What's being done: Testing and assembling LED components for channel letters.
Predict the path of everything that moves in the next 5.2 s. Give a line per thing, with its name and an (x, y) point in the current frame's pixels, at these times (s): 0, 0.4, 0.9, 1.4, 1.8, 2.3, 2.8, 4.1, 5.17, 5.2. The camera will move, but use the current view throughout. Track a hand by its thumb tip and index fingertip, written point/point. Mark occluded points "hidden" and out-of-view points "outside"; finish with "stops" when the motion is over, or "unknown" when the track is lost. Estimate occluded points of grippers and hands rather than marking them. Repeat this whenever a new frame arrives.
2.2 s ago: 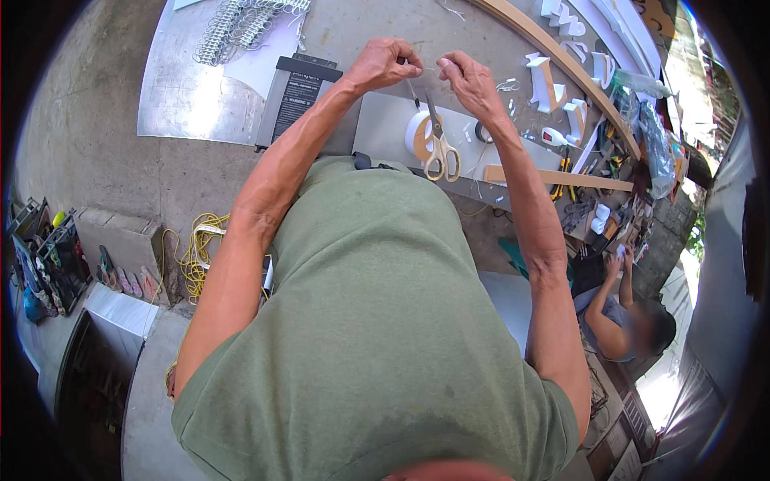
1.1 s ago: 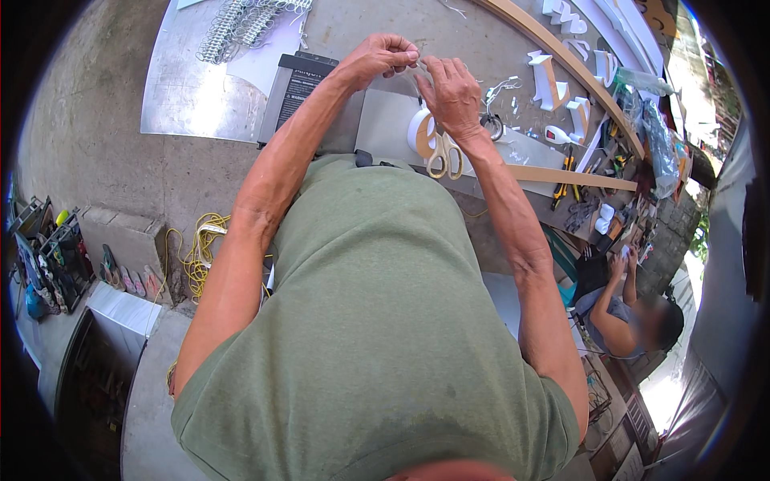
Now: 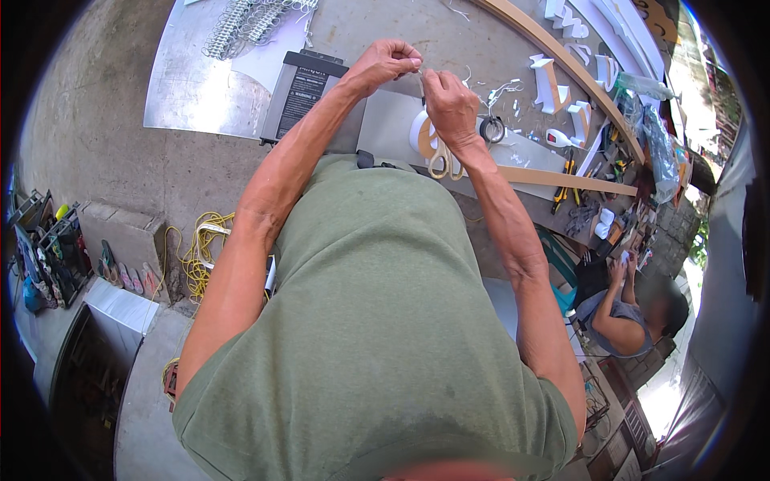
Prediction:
red-black power lead with connector: hidden hidden hidden hidden (296, 139) (310, 201) (310, 215) (364, 120) hidden hidden
thin white LED letter wire: (421, 79) (420, 80) (407, 69) (402, 65) (402, 65) (402, 65) (402, 65) (388, 65) (422, 68) (425, 67)
left hand: (421, 63)/(419, 62) (420, 65)/(419, 61) (394, 53)/(393, 40) (276, 169)/(290, 176) (326, 142)/(309, 136) (296, 190)/(309, 188) (289, 200)/(302, 193) (384, 117)/(371, 98) (431, 52)/(428, 46) (432, 52)/(429, 48)
right hand: (426, 84)/(429, 76) (427, 72)/(425, 77) (475, 69)/(472, 67) (484, 91)/(478, 87) (450, 137)/(440, 136) (388, 198)/(392, 206) (332, 191)/(329, 195) (405, 69)/(387, 57) (426, 62)/(423, 56) (427, 64)/(425, 57)

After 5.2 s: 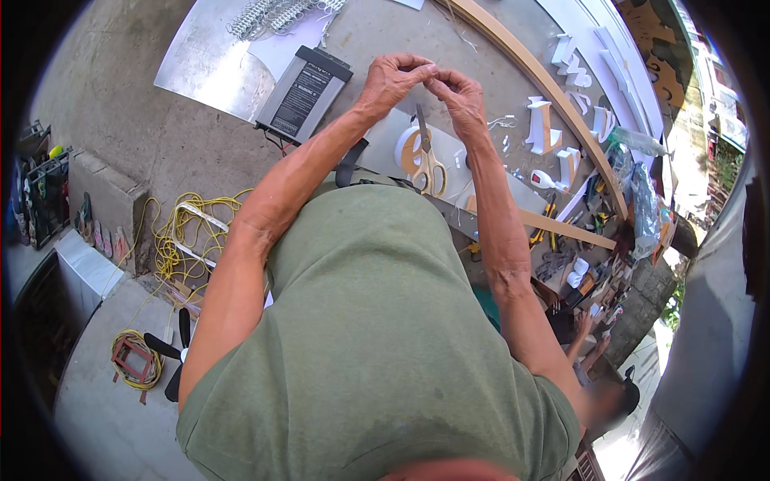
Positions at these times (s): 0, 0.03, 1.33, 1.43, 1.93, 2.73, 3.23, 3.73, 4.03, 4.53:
red-black power lead with connector: hidden hidden hidden hidden (366, 130) (366, 130) (366, 130) (367, 127) (367, 123) (354, 110)
thin white LED letter wire: (423, 87) (427, 87) (429, 103) (429, 104) (403, 97) (403, 80) (403, 76) (414, 69) (413, 74) (406, 78)
left hand: (436, 72)/(434, 67) (436, 72)/(434, 69) (425, 104)/(429, 99) (425, 104)/(429, 100) (420, 76)/(416, 74) (398, 59)/(396, 55) (394, 56)/(393, 54) (371, 125)/(364, 112) (383, 123)/(375, 114) (365, 117)/(360, 105)
right hand: (429, 81)/(428, 76) (429, 84)/(429, 78) (433, 104)/(436, 109) (432, 105)/(435, 111) (448, 87)/(450, 86) (400, 76)/(400, 64) (400, 73)/(404, 64) (411, 69)/(411, 65) (411, 69)/(409, 67) (406, 75)/(401, 75)

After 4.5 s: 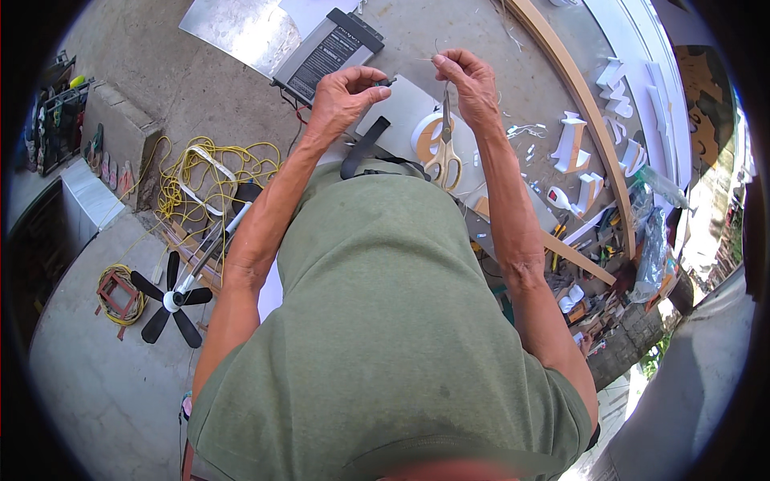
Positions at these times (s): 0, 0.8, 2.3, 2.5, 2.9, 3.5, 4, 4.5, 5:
thin white LED letter wire: (438, 63) hidden (406, 87) (407, 81) (407, 84) (408, 98) (412, 105) (416, 103) (419, 100)

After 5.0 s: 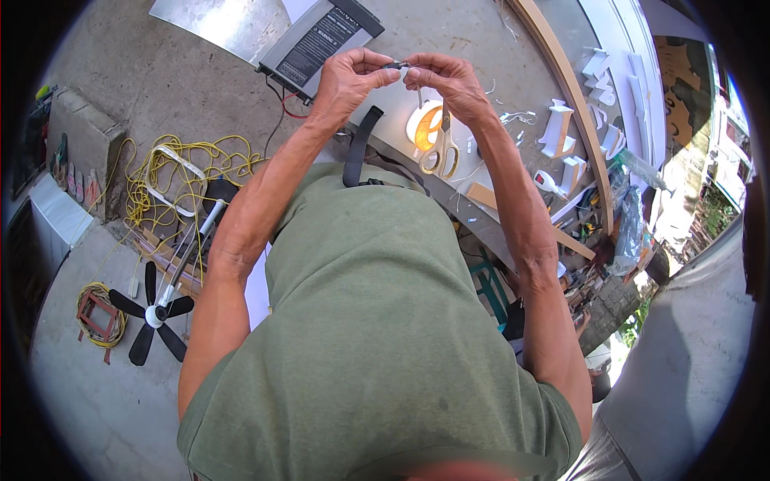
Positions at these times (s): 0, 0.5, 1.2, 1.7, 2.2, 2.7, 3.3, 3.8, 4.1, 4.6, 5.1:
cream-handled scissors: (442, 142) (442, 142) (442, 142) (442, 142) (442, 140) (460, 162) (466, 177) (489, 179) stops
red-black power lead with connector: (387, 67) (389, 68) (389, 67) (389, 71) (389, 69) (378, 67) (375, 64) (358, 66) (354, 61) (346, 71) (367, 79)
thin white LED letter wire: (417, 87) (420, 84) (416, 82) (415, 84) (414, 87) (401, 88) (392, 86) (368, 79) (358, 74) (350, 77) (377, 92)
left hand: (398, 76)/(391, 64) (397, 76)/(391, 63) (397, 76)/(398, 62) (400, 80)/(400, 68) (400, 78)/(401, 66) (390, 78)/(388, 63) (385, 74)/(383, 60) (367, 67)/(365, 57) (363, 61)/(360, 52) (364, 61)/(359, 53) (376, 88)/(373, 76)
right hand: (412, 71)/(403, 63) (413, 64)/(403, 63) (411, 66)/(405, 67) (417, 66)/(414, 64) (437, 131)/(452, 127) (466, 140)/(476, 135) (478, 163)/(488, 162) (501, 184)/(501, 186) (487, 209)/(483, 208) stops

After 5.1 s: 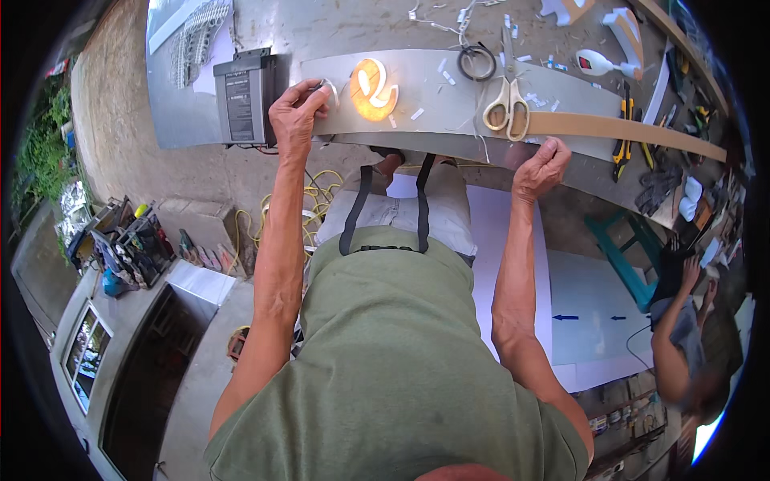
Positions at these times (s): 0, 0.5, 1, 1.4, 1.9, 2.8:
red-black power lead with connector: (313, 89) (342, 90) (334, 138) (325, 144) (342, 98) (327, 98)
thin white LED letter wire: (333, 91) (355, 88) (348, 83) (344, 84) (350, 89) (349, 99)
left hand: (325, 90)/(321, 81) (347, 83)/(343, 74) (349, 89)/(343, 79) (347, 92)/(339, 87) (350, 92)/(342, 84) (339, 96)/(334, 87)
right hand: (549, 141)/(549, 141) (549, 148)/(560, 150) (561, 152)/(572, 155) (558, 157)/(569, 160) (553, 156)/(563, 158) (528, 155)/(536, 160)

